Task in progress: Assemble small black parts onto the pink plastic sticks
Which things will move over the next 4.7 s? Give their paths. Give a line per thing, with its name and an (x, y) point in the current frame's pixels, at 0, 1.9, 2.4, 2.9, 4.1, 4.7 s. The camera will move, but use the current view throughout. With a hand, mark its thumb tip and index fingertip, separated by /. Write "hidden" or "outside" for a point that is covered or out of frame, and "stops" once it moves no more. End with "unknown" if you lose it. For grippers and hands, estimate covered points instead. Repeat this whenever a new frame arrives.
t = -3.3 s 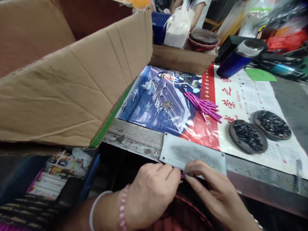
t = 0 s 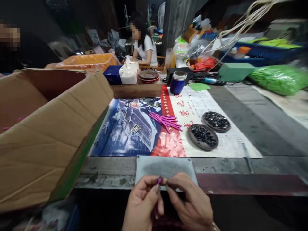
pink plastic stick: (159, 182) (167, 177) (162, 185) (156, 193) (144, 178) hidden
right hand: (168, 183)/(165, 186) (168, 178)/(167, 180) (165, 188)/(161, 196) (155, 192)/(157, 200) (186, 175)/(187, 171) (190, 176)/(188, 179)

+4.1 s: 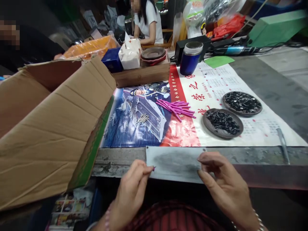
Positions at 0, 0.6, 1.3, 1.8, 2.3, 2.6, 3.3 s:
pink plastic stick: (153, 169) hidden hidden (155, 196) (158, 203) (156, 205) (148, 211)
left hand: (146, 172)/(154, 173) (155, 163)/(162, 167) (159, 192)/(162, 184) (151, 206)/(155, 198) (158, 207)/(162, 201) (152, 213)/(157, 207) (145, 215)/(152, 214)
right hand: (200, 167)/(202, 163) (205, 167)/(203, 170) (163, 185)/(162, 194) (152, 197)/(157, 207) (167, 186)/(164, 204) (158, 197)/(160, 206) (149, 201)/(154, 215)

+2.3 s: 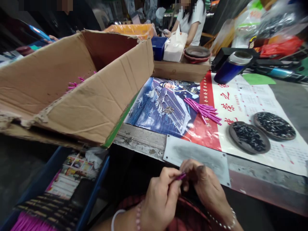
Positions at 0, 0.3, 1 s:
pink plastic stick: (180, 177) (176, 178) (169, 180)
left hand: (177, 181)/(183, 177) (171, 183)/(176, 180) (165, 183)/(170, 184)
right hand: (196, 164)/(184, 179) (181, 172)/(181, 180) (173, 172)/(174, 185)

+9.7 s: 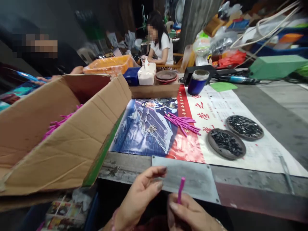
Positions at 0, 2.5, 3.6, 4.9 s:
pink plastic stick: (180, 191) hidden (169, 209) hidden
small black part: hidden (229, 159) (172, 207) hidden
right hand: (170, 200)/(172, 222) (227, 160)/(229, 157) (175, 204)/(176, 214) unknown

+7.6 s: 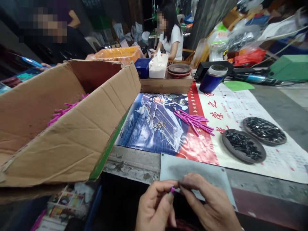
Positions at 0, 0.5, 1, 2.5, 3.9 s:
pink plastic stick: (172, 191) (179, 185) (178, 182) (181, 188) hidden
left hand: (169, 193)/(176, 188) (183, 186)/(185, 187) (181, 186)/(178, 184) (176, 196)/(184, 203) unknown
right hand: (184, 186)/(180, 189) (192, 186)/(189, 185) (190, 183)/(188, 189) (186, 190)/(182, 196) unknown

